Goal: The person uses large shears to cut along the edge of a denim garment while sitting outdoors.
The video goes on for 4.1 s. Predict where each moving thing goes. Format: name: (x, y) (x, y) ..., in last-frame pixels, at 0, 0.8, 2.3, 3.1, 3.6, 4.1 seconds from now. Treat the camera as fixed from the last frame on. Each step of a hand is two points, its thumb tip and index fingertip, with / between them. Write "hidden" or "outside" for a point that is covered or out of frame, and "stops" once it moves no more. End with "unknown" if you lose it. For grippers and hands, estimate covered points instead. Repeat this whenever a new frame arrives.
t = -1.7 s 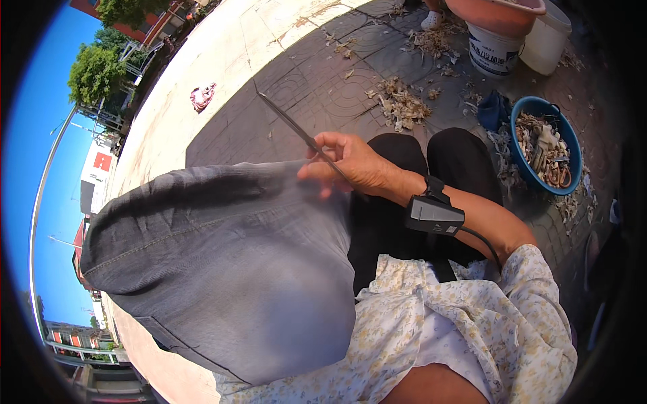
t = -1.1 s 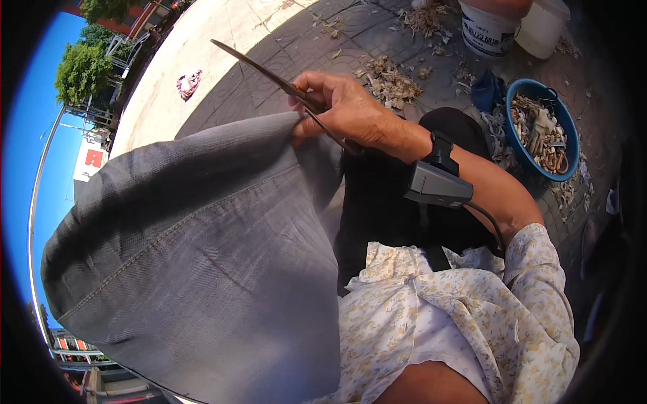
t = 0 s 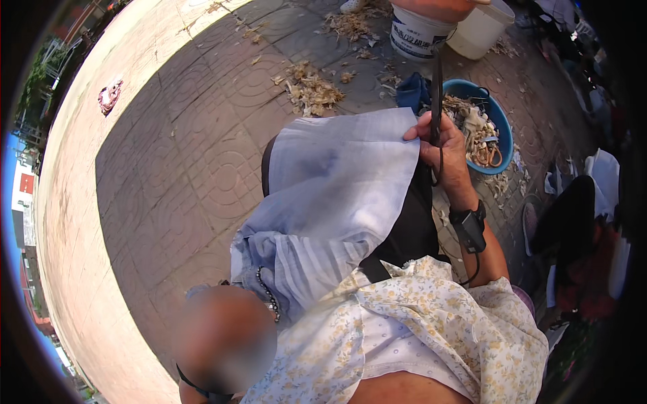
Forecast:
large dark metal shears: (437, 111) (470, 59) (378, 103) (379, 158) (379, 156) (368, 187)
light blue denim garment: (318, 207) (354, 116) (316, 199) (337, 211) (345, 215) (335, 233)
left hand: (260, 327)/(269, 319) (157, 278)/(154, 265) (241, 247)/(235, 237) (309, 205)/(310, 190) (328, 204)/(332, 187) (334, 208)/(331, 194)
right hand: (419, 147)/(421, 122) (454, 80)/(458, 63) (377, 123)/(377, 116) (383, 178)/(400, 157) (380, 181)/(396, 158) (372, 215)/(383, 189)

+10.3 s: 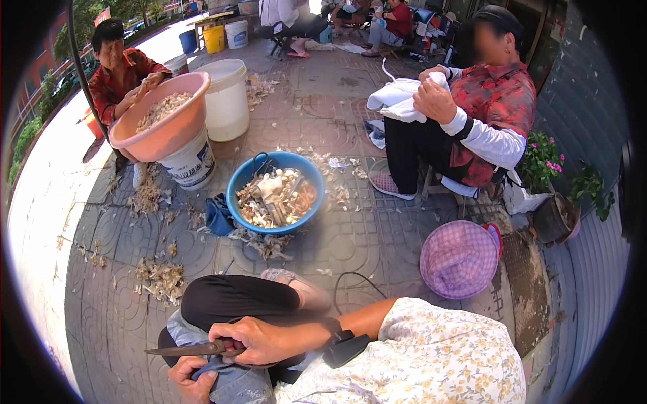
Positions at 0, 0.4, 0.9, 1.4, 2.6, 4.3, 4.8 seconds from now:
large dark metal shears: (210, 348) (208, 349) (211, 348) (235, 316) (247, 350) (256, 387) (254, 386)
light blue denim garment: (233, 379) (230, 381) (236, 380) (232, 379) (224, 397) (231, 393) (236, 396)
left hand: (214, 375)/(208, 367) (213, 374)/(206, 367) (216, 374)/(209, 366) (219, 388)/(212, 383) unknown
right hand: (231, 359)/(218, 343) (231, 359)/(217, 343) (233, 359)/(222, 342) (244, 347)/(236, 326) (270, 382)/(258, 352) (273, 403)/(266, 390) (268, 396)/(269, 392)

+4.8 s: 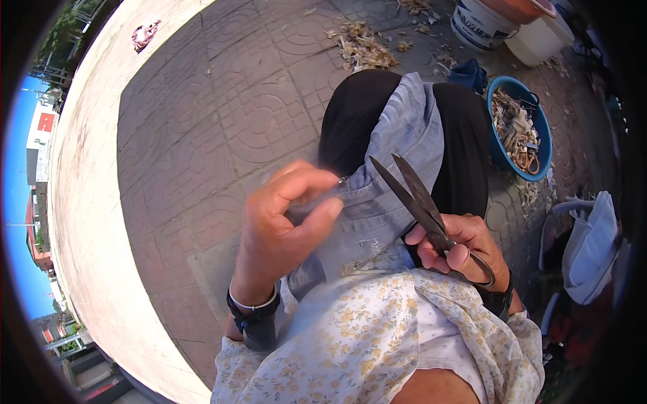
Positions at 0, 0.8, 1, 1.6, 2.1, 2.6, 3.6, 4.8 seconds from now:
large dark metal shears: (433, 227) (418, 237) (417, 238) (413, 231) (397, 226) (437, 210) (414, 235) (434, 210)
light blue denim garment: (372, 202) (381, 177) (380, 175) (383, 170) (384, 169) (375, 191) (381, 175) (373, 194)
left hand: (333, 204)/(329, 187) (336, 192)/(331, 175) (336, 193)/(328, 176) (334, 190)/(328, 173) (340, 183)/(333, 172) (338, 199)/(327, 188) (332, 196)/(325, 183) (346, 207)/(331, 196)
right hand: (456, 260)/(413, 242) (450, 264)/(410, 264) (452, 260)/(408, 266) (456, 238)/(404, 266) (426, 258)/(388, 240) (489, 226)/(416, 244) (450, 246)/(406, 270) (481, 226)/(414, 243)

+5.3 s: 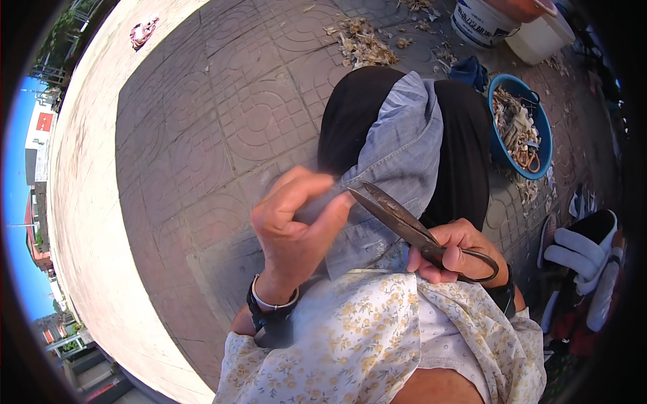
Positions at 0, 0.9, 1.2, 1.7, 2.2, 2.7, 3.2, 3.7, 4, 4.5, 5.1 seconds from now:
large dark metal shears: (421, 237) (444, 198) (422, 228) (417, 238) (417, 238) (404, 225) (421, 228) (415, 233) (414, 232) (412, 232) (429, 211)
light blue denim garment: (384, 177) (391, 190) (390, 172) (384, 181) (383, 180) (388, 179) (390, 170) (383, 176) (383, 177) (382, 177) (377, 193)
left hand: (344, 198)/(329, 187) (359, 206)/(346, 204) (349, 201)/(335, 200) (337, 199)/(332, 190) (329, 197)/(329, 190) (355, 197)/(344, 199) (338, 193)/(321, 187) (337, 191)/(322, 185) (338, 192)/(322, 184) (332, 188)/(320, 184) (350, 200)/(333, 187)
right hand: (452, 253)/(414, 270) (478, 234)/(418, 223) (468, 251)/(416, 257) (447, 256)/(415, 271) (448, 247)/(415, 273) (439, 255)/(407, 232) (452, 242)/(412, 259) (439, 242)/(410, 264) unknown

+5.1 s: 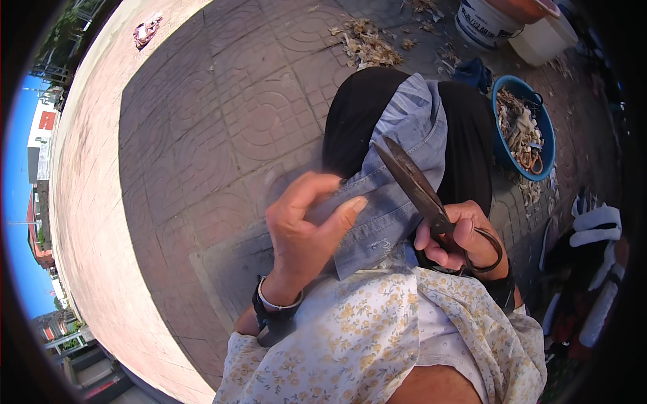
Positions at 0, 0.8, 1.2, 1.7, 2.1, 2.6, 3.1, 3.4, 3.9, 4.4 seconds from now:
large dark metal shears: (434, 212) (422, 236) (421, 236) (429, 200) (426, 229) (423, 235) (420, 237) stops
light blue denim garment: (382, 194) (393, 181) (391, 181) (396, 194) (396, 175) (391, 179) stops
left hand: (356, 200)/(339, 188) (352, 195)/(346, 179) (346, 194)/(344, 175) (375, 215)/(374, 201) (352, 200)/(343, 183) (354, 200)/(343, 181) (343, 196)/(341, 178) (342, 193)/(339, 177) (336, 189)/(334, 172) (336, 187)/(335, 172)
right hand: (470, 218)/(424, 244) (449, 249)/(419, 269) (449, 245)/(420, 270) (452, 211)/(415, 233) (455, 241)/(419, 259) (450, 246)/(420, 268) (447, 249)/(418, 269) (440, 246)/(414, 267) stops

